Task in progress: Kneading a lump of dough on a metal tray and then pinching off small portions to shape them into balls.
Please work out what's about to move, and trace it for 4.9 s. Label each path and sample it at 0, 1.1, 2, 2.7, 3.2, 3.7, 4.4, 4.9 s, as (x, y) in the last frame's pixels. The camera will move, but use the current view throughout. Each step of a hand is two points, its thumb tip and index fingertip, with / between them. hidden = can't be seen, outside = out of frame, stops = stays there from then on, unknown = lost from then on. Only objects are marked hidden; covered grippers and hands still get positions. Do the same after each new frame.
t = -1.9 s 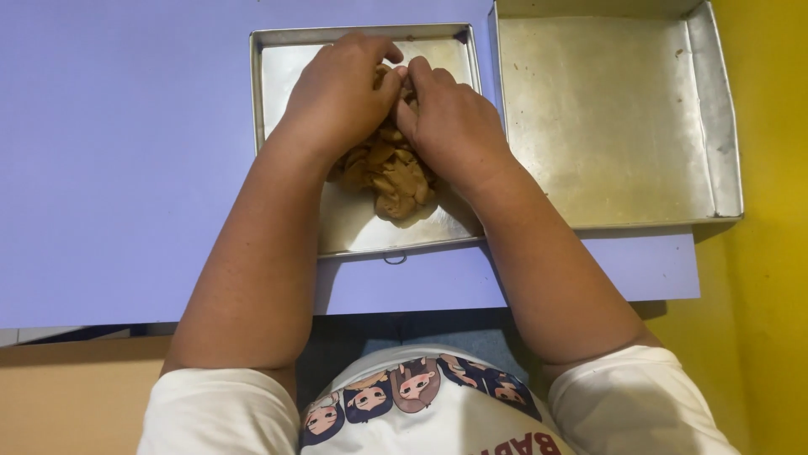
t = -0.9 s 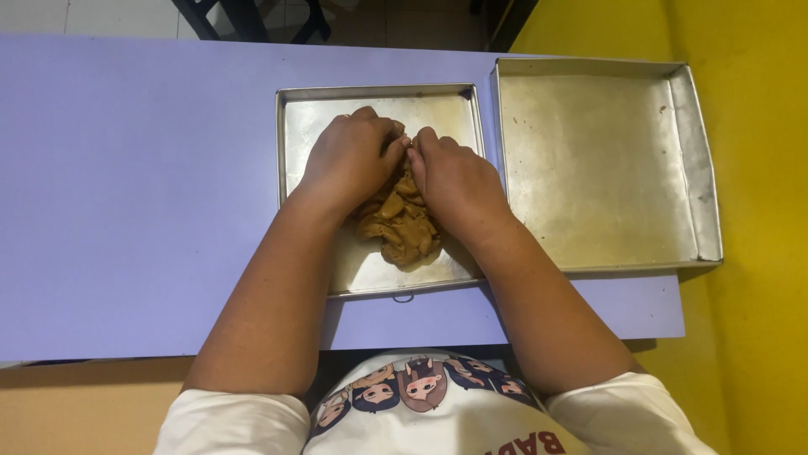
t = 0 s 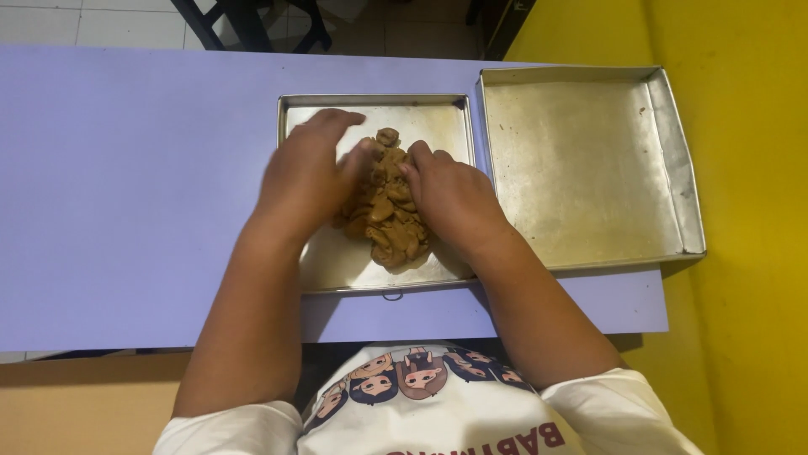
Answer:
large lump of brown dough: (390, 202) (375, 198) (374, 194) (397, 198) (397, 198) (397, 198) (397, 198) (411, 189)
square metal tray with hanging ring: (377, 193) (377, 193) (377, 193) (377, 193) (377, 193) (385, 197) (392, 189) (394, 170)
larger dented metal tray: (586, 168) (586, 168) (586, 168) (591, 159) (588, 179) (592, 170) (597, 182) (595, 163)
left hand: (357, 144)/(358, 122) (196, 406)/(203, 399) (252, 367)/(249, 358) (192, 379)/(164, 357) (267, 250)/(254, 233) (284, 241)/(273, 213) (312, 204)/(294, 163) (418, 129)/(428, 108)
right hand: (407, 164)/(418, 171) (403, 159)/(411, 158) (404, 159)/(412, 162) (500, 183)/(501, 150) (503, 211)/(499, 157) (504, 199)/(502, 162) (483, 182)/(490, 134) (419, 165)/(423, 135)

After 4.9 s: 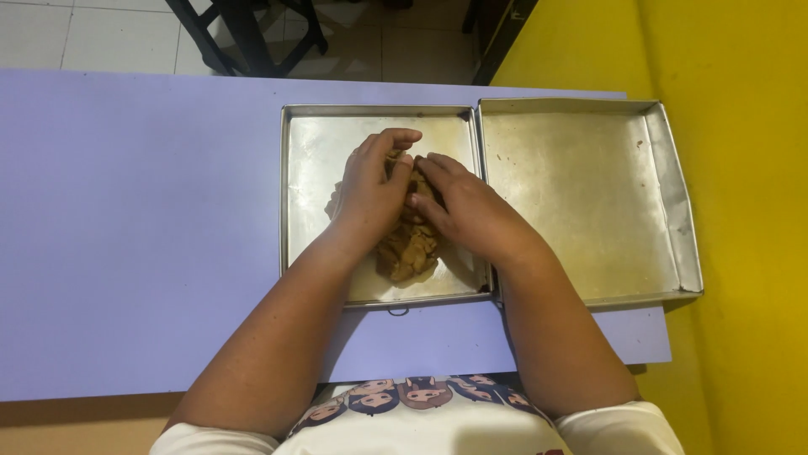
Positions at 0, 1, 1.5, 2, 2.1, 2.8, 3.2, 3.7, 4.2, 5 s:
left hand: (407, 156)/(417, 135) (401, 150)/(422, 130) (407, 149)/(422, 128) (414, 158)/(398, 143) (413, 155)/(397, 145) (403, 147)/(387, 165) (402, 145)/(393, 149) (402, 150)/(395, 165) (403, 150)/(386, 178) (417, 234)/(389, 147)
right hand: (407, 194)/(412, 162) (439, 177)/(432, 162) (436, 170)/(425, 156) (398, 258)/(410, 154) (395, 272)/(411, 160) (404, 236)/(401, 172) (422, 218)/(399, 182) (428, 216)/(396, 185) (413, 246)/(398, 189) (429, 267)/(407, 189)

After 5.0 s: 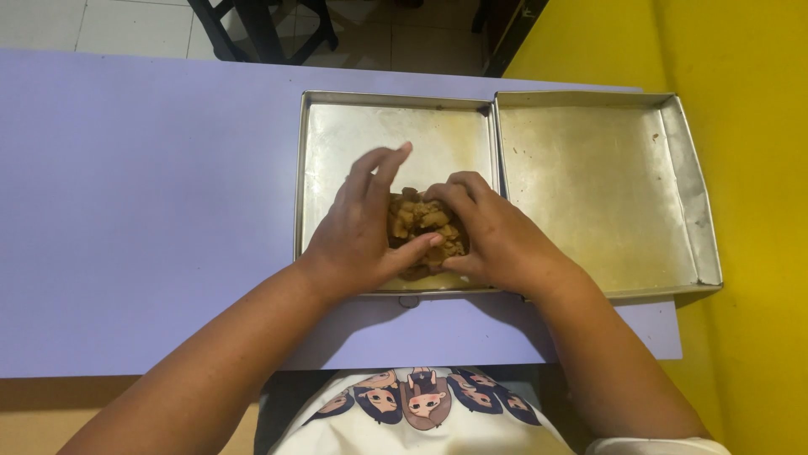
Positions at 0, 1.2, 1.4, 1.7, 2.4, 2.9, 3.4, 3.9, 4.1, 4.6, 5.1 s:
large lump of brown dough: (417, 231) (420, 244) (414, 250) (410, 249) (411, 263) (422, 251) (424, 282) (422, 297) (423, 299) (414, 244) (416, 236)
left hand: (437, 236)/(411, 149) (405, 262)/(415, 223) (400, 276)/(409, 228) (398, 276)/(400, 198) (392, 300)/(405, 231) (405, 288)/(410, 228) (393, 305)/(414, 243) (395, 317)/(418, 264) (399, 317)/(420, 270) (386, 263)/(405, 209) (429, 289)/(405, 198)
right hand: (446, 267)/(426, 190) (425, 272)/(417, 213) (420, 278)/(416, 219) (430, 299)/(423, 211) (432, 288)/(418, 228) (435, 283)/(423, 221) (447, 283)/(424, 240) (439, 296)/(423, 267) (446, 296)/(428, 276) (449, 249)/(416, 208) (411, 288)/(409, 193)

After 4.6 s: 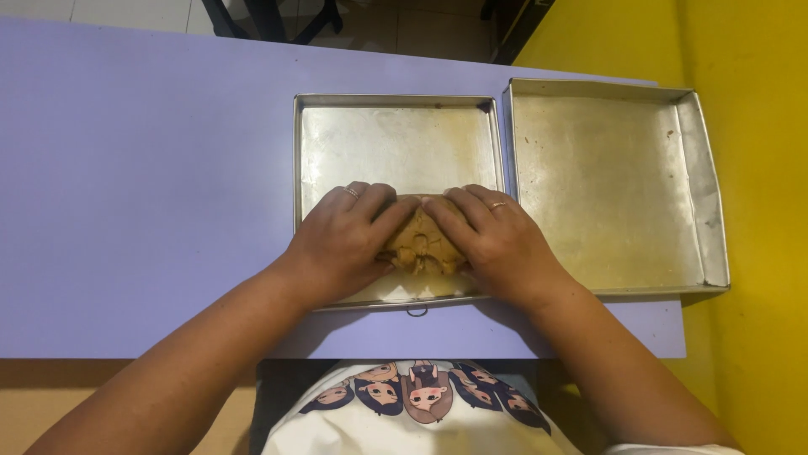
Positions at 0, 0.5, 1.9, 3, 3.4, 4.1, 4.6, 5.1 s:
large lump of brown dough: (423, 236) (426, 228) (417, 247) (425, 246) (426, 247) (428, 250) stops
left hand: (392, 255)/(416, 200) (437, 283)/(415, 189) (400, 280)/(401, 216) (433, 283)/(427, 214) (433, 283)/(428, 214) (435, 284)/(431, 215) (427, 282)/(424, 215) (421, 281)/(424, 215)
right hand: (458, 243)/(428, 199) (418, 282)/(420, 183) (411, 284)/(428, 218) (434, 256)/(434, 234) (450, 244)/(443, 222) (457, 278)/(438, 226) (462, 259)/(447, 219) (478, 225)/(475, 189)

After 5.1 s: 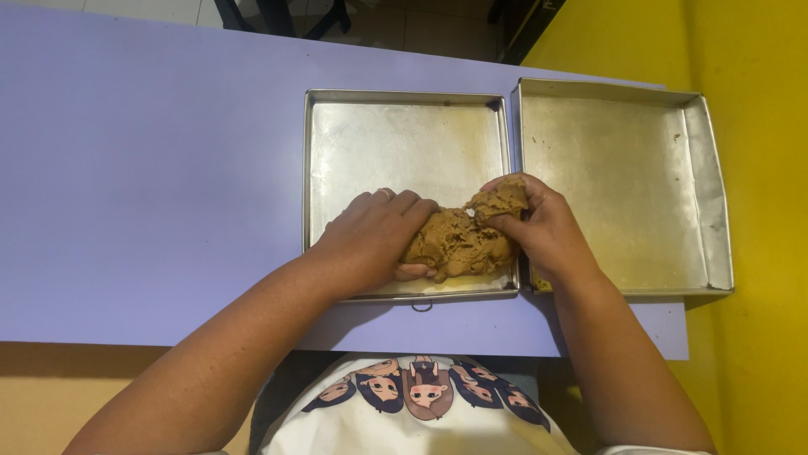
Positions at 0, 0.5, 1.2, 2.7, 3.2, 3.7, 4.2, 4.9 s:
handful of brown dough: (500, 200) (534, 168) (418, 139) (437, 166) (438, 159) (420, 130) (420, 125) (420, 133)
left hand: (428, 274)/(432, 210) (434, 278)/(434, 215) (378, 59)/(455, 79) (430, 108)/(471, 136) (459, 115)/(472, 157) (419, 92)/(430, 114) (441, 114)/(445, 104) (418, 97)/(426, 103)
right hand: (485, 222)/(482, 186) (523, 179)/(528, 132) (428, 151)/(408, 112) (447, 139)/(445, 130) (475, 136)/(452, 97) (421, 152)/(435, 97) (444, 137)/(448, 111) (477, 109)/(477, 82)

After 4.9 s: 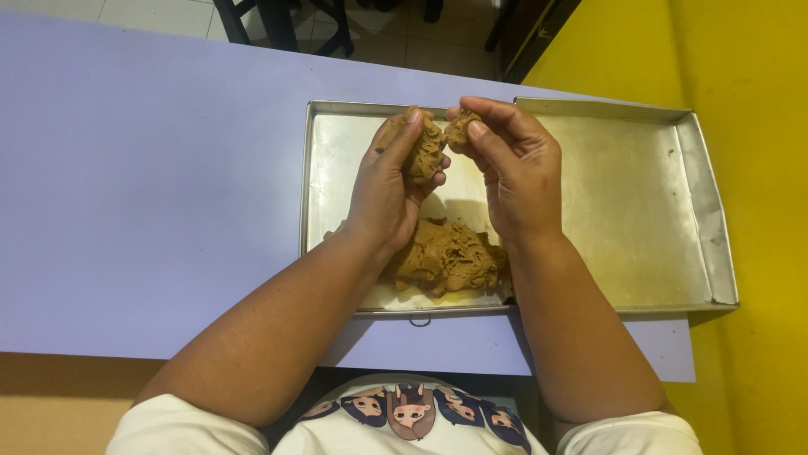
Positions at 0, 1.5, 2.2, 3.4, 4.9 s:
small piece of brown dough: (461, 130) (455, 149) hidden (491, 130) (490, 122)
right hand: (471, 123)/(471, 98) (438, 147)/(437, 119) (443, 139)/(438, 120) (462, 149)/(472, 110) (473, 140)/(476, 107)

